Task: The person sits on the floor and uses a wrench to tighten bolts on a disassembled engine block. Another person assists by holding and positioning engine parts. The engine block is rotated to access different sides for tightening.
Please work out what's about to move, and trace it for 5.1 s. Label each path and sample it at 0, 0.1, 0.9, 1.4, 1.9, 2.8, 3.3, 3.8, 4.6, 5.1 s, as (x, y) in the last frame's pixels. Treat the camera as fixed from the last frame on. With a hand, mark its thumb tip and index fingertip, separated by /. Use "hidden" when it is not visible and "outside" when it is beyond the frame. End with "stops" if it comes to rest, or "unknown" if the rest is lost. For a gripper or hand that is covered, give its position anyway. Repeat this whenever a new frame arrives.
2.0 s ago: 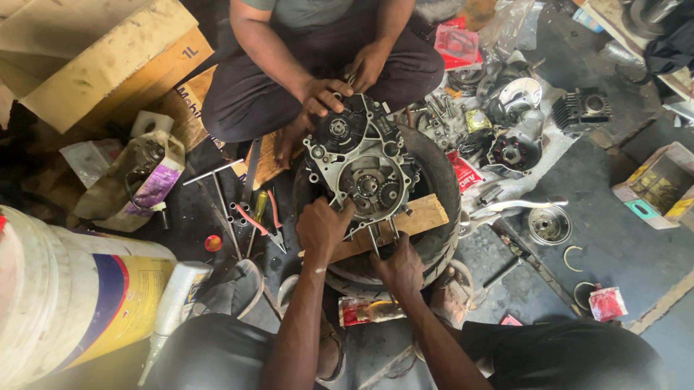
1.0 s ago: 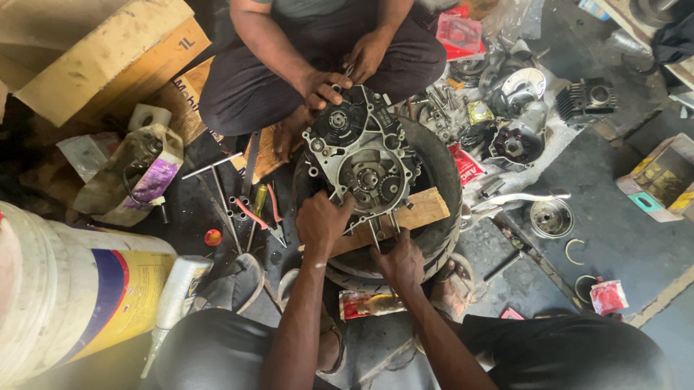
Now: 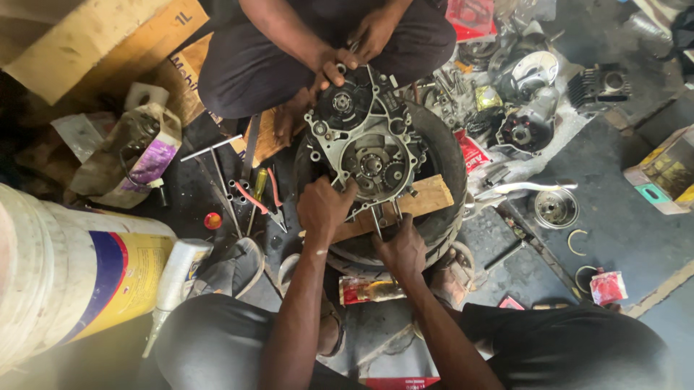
left hand: (353, 180)/(331, 190) (353, 181)/(331, 191) (356, 181)/(333, 191) (355, 181)/(333, 191) (355, 183)/(331, 193) (323, 146)/(314, 146) (334, 121)/(326, 101) (347, 113)/(339, 98) (345, 114)/(331, 104) (345, 112)/(329, 100)

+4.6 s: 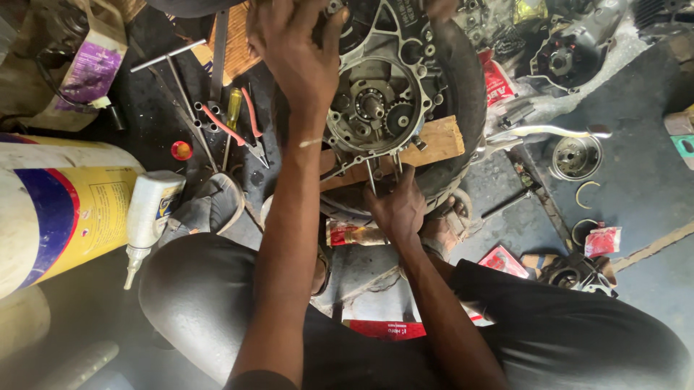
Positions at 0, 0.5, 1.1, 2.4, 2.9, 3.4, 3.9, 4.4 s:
left hand: (346, 15)/outside (346, 11)/outside (346, 18)/(331, 0) (354, 180)/(341, 175) (336, 150)/(295, 130) (331, 136)/(312, 131) stops

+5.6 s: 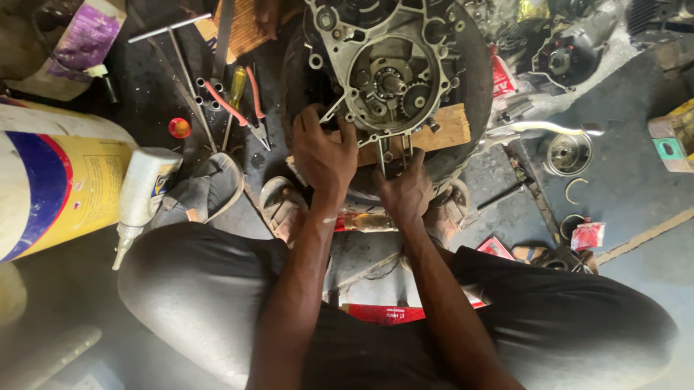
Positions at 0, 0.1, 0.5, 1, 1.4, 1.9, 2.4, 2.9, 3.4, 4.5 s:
open metal engine crankcase: (380, 46) (378, 45) (382, 47) (382, 57) (376, 63) (374, 65) (373, 66) (373, 70) stops
left hand: (342, 117)/(321, 110) (341, 117)/(321, 111) (367, 121)/(352, 91) (402, 111)/(396, 72) (396, 103)/(393, 69) (399, 97)/(393, 70) (400, 96)/(389, 73) (402, 98)/(391, 69) (410, 100)/(402, 71) (407, 96)/(399, 75)

